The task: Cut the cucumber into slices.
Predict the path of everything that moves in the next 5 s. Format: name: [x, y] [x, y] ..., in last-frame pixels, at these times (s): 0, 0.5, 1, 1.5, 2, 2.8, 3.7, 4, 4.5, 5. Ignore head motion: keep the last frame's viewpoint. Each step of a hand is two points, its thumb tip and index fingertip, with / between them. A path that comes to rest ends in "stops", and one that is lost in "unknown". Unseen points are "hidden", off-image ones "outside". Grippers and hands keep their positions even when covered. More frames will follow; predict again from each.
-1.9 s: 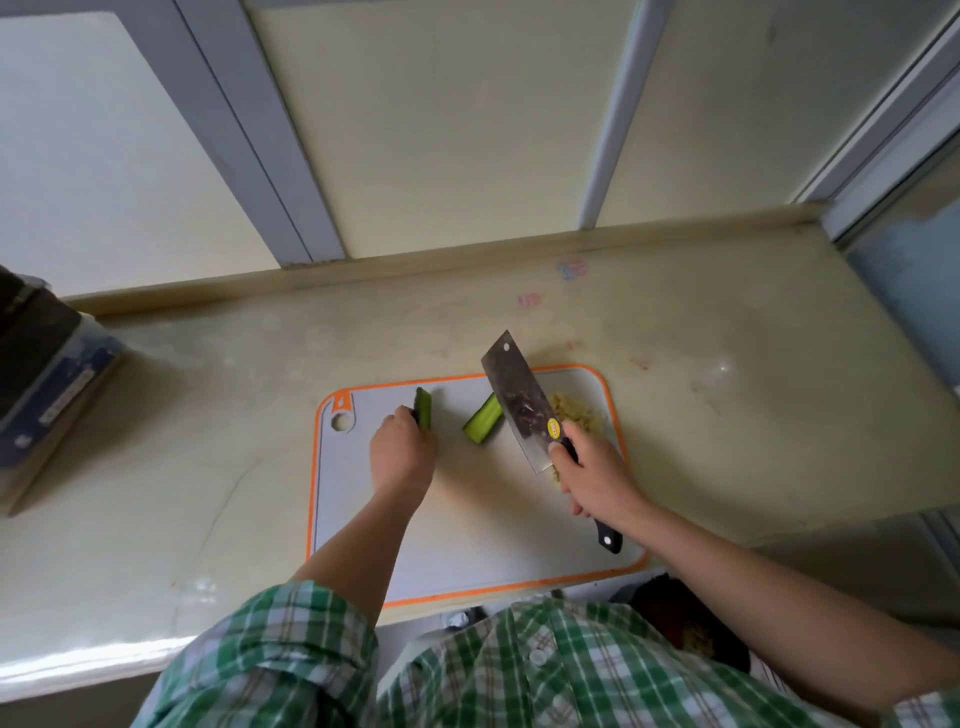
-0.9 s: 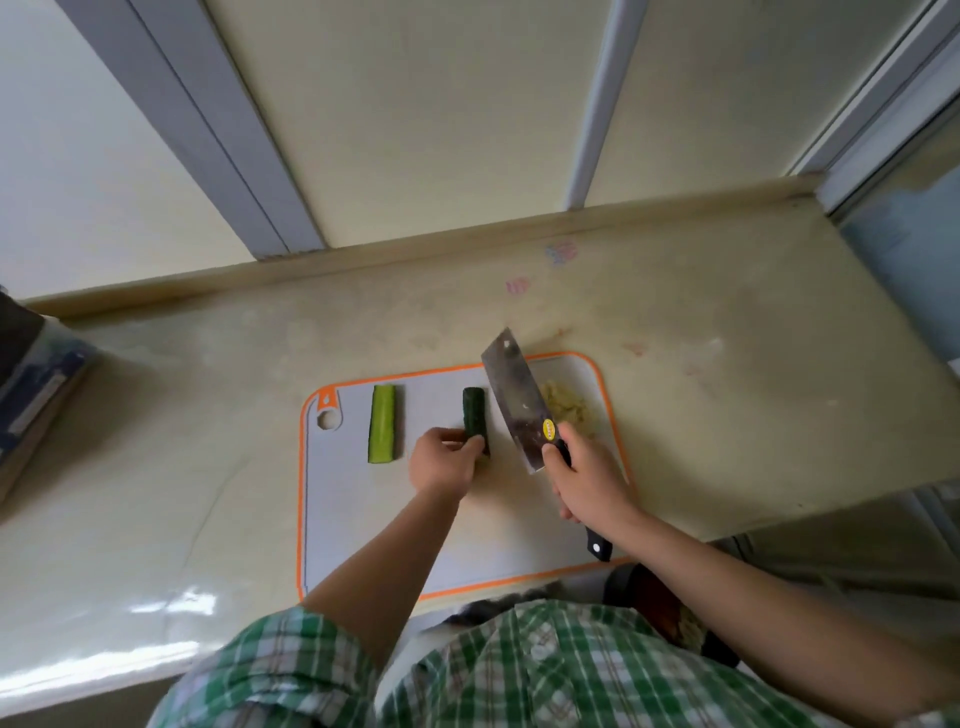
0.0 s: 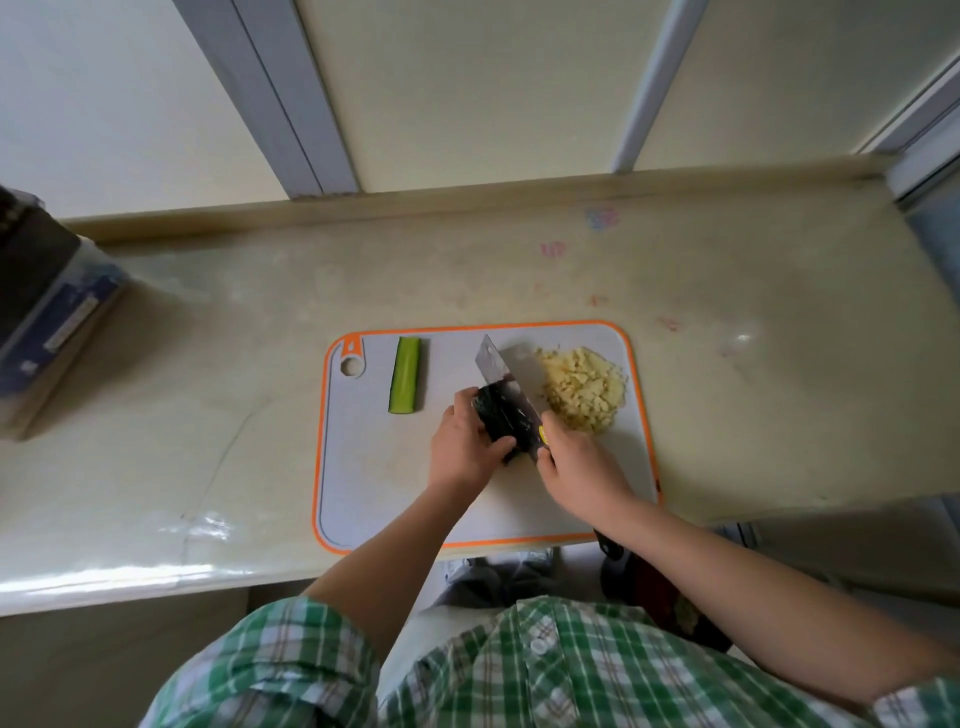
left hand: [510, 438]/[480, 393] [489, 411]/[472, 396] [488, 412]/[473, 399] stops
right hand: [543, 444]/[544, 432] [557, 424]/[543, 397] [566, 438]/[559, 429] [560, 460]/[560, 452] [536, 441]/[534, 418] [550, 422]/[516, 363] [539, 457]/[523, 397] [536, 456]/[523, 397] [544, 427]/[521, 369] [544, 426]/[513, 366]

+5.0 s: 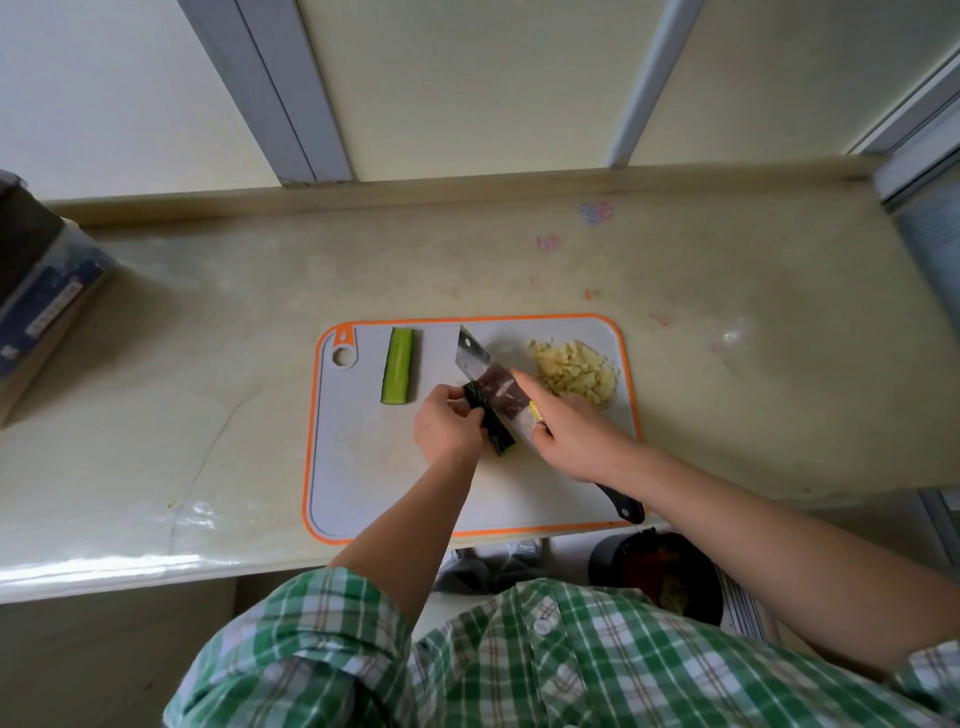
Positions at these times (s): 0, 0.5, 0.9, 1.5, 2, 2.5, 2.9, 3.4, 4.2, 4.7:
right hand: [537, 417]/[506, 357] [534, 442]/[510, 377] [521, 446]/[503, 380] [537, 408]/[528, 348] [537, 417]/[512, 358] [541, 428]/[517, 366] [536, 440]/[515, 374] [523, 423]/[511, 360] [535, 429]/[518, 365] [532, 430]/[513, 362]

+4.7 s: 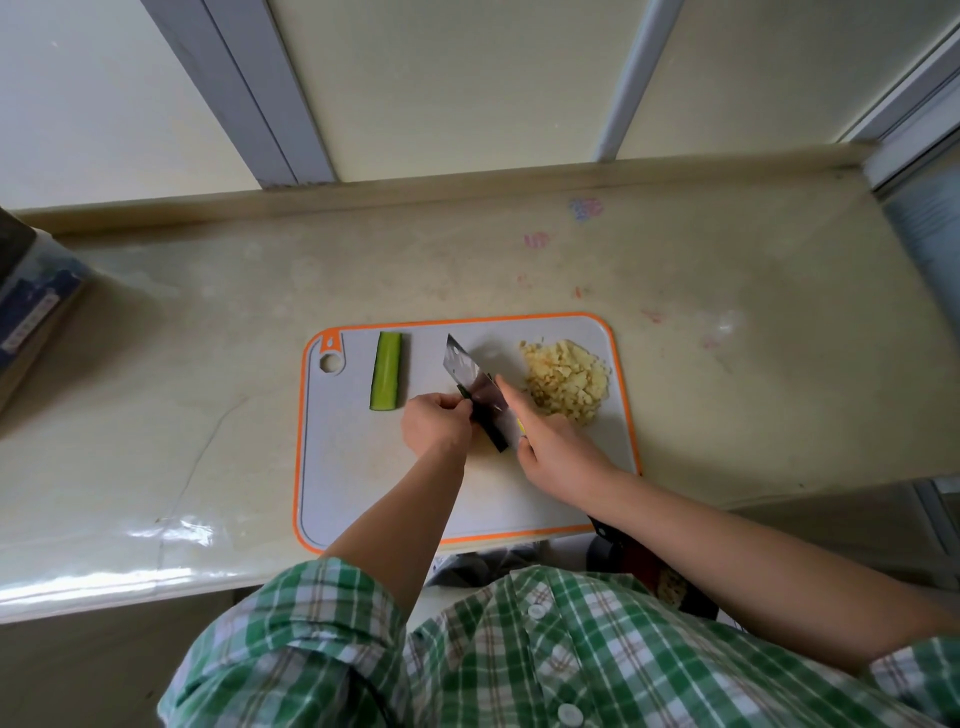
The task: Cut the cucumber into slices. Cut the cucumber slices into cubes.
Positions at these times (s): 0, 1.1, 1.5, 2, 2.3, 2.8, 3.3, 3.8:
cleaver with black handle: [498, 405] [490, 396] [521, 375] [568, 372] [528, 386] [527, 408] [509, 409] [507, 402]
cucumber half: [485, 420] [482, 422] [491, 415] [494, 426] [456, 419] [464, 417] stops
left hand: [466, 400]/[469, 401] [462, 404]/[465, 407] [454, 408]/[457, 400] [483, 413]/[502, 398] [456, 431]/[444, 408] [478, 417]/[462, 397] [474, 422]/[459, 404] [476, 420]/[467, 401]
right hand: [523, 434]/[502, 366] [510, 435]/[505, 369] [536, 400]/[529, 342] [575, 395]/[579, 341] [542, 410]/[534, 357] [544, 431]/[531, 373] [536, 441]/[519, 381] [535, 428]/[516, 387]

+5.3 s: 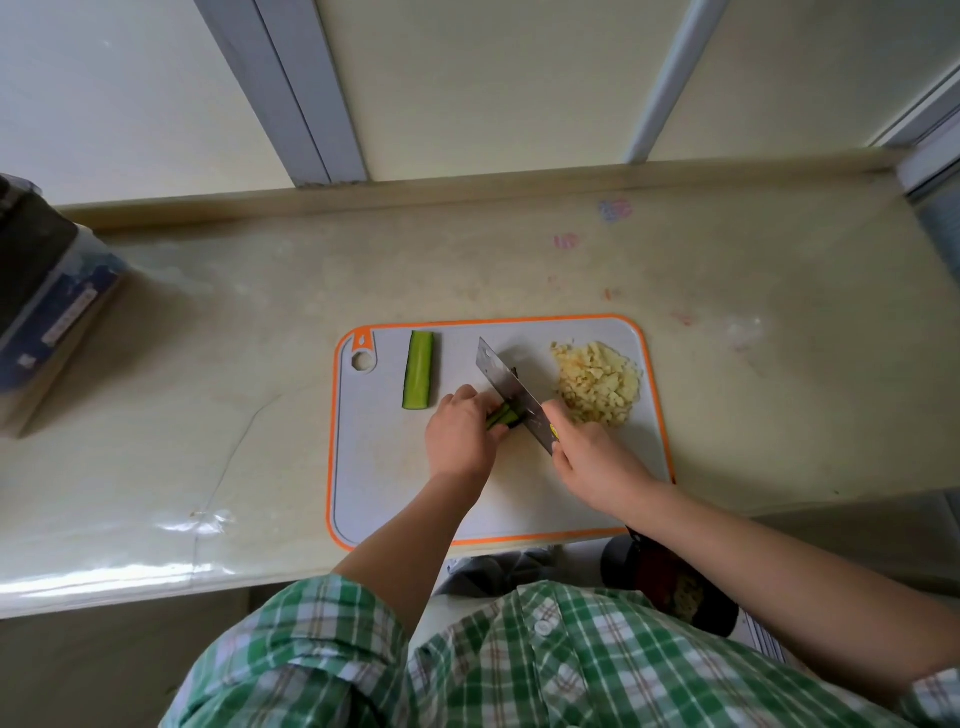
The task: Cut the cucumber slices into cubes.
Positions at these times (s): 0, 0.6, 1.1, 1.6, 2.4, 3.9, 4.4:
left hand: [506, 419]/[496, 402] [502, 424]/[493, 405] [500, 423]/[493, 405] [499, 425]/[488, 409] [492, 429]/[486, 411] [486, 430]/[486, 412] [491, 437]/[480, 416]

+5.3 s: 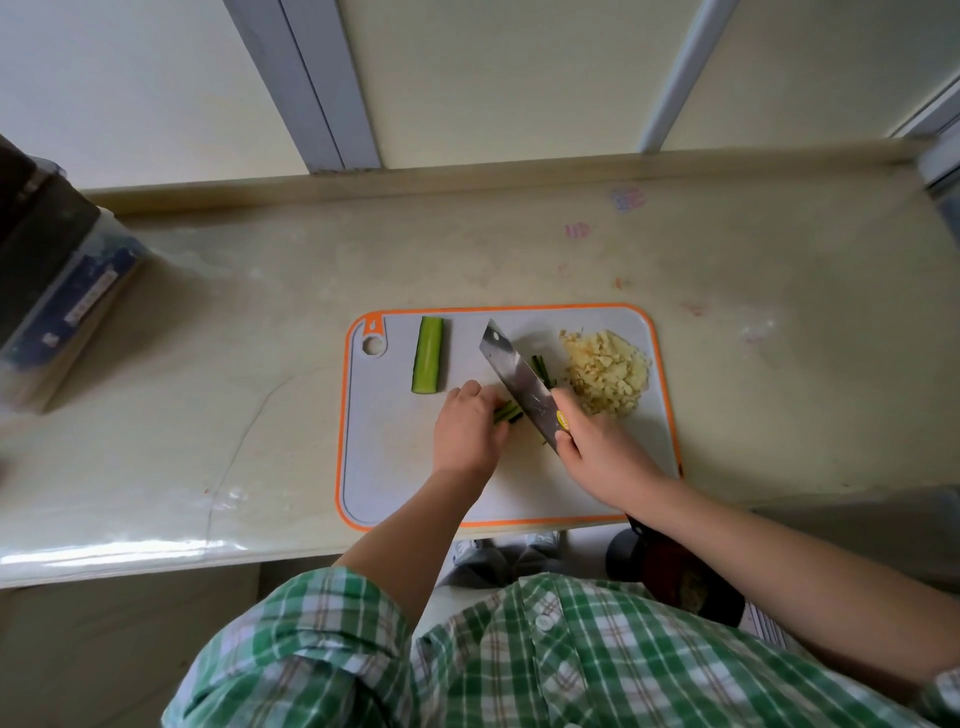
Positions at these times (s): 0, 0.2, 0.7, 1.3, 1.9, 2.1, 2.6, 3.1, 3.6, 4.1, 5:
left hand: [501, 413]/[499, 399] [503, 412]/[499, 400] [506, 418]/[502, 397] [504, 418]/[503, 399] [512, 422]/[498, 401] [505, 422]/[496, 405] [503, 418]/[496, 407] [506, 417]/[497, 409] [506, 416]/[497, 416] stops
right hand: [561, 427]/[552, 396] [560, 435]/[547, 403] [553, 432]/[547, 392] [560, 435]/[548, 402] [555, 419]/[547, 382] [564, 430]/[552, 403] [552, 439]/[546, 399] [562, 431]/[551, 397] [551, 431]/[542, 390] [560, 438]/[548, 411] [553, 443]/[542, 413]

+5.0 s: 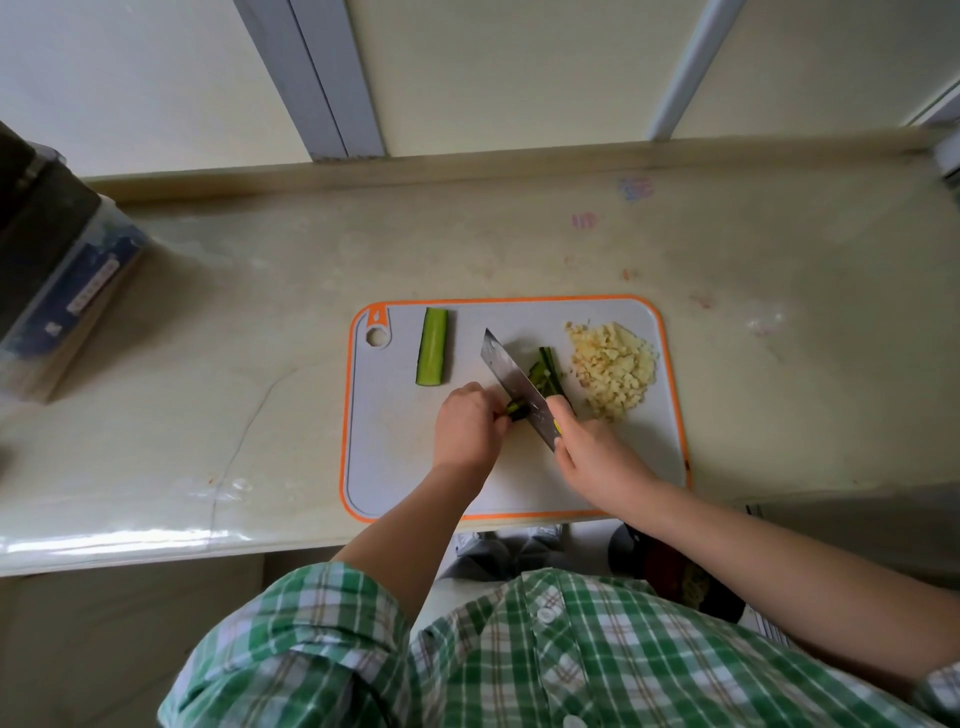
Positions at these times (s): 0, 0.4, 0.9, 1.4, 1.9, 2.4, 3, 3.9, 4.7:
cleaver with black handle: [531, 402] [533, 387] [525, 402] [528, 396] [519, 401] [523, 413] [558, 375] [640, 352] [539, 421]
cucumber half: [516, 408] [515, 407] [516, 408] [513, 409] [514, 410] [526, 395] [527, 398] [527, 398] [542, 377]
thin cucumber slice: [552, 374] [552, 374] [552, 374] [552, 374] [552, 374] [552, 374] [572, 345] [601, 301] [457, 367]
left hand: [505, 413]/[501, 413] [505, 411]/[501, 409] [504, 411]/[503, 413] [501, 414]/[495, 411] [501, 413]/[502, 411] [494, 418]/[496, 416] [508, 392]/[497, 388] [544, 318]/[536, 324] [428, 374]/[437, 375]
right hand: [559, 436]/[547, 406] [559, 416]/[550, 376] [553, 437]/[543, 404] [558, 428]/[548, 398] [547, 436]/[540, 399] [550, 446]/[541, 415] [571, 409]/[569, 384] [641, 375]/[649, 345] [554, 446]/[552, 408]

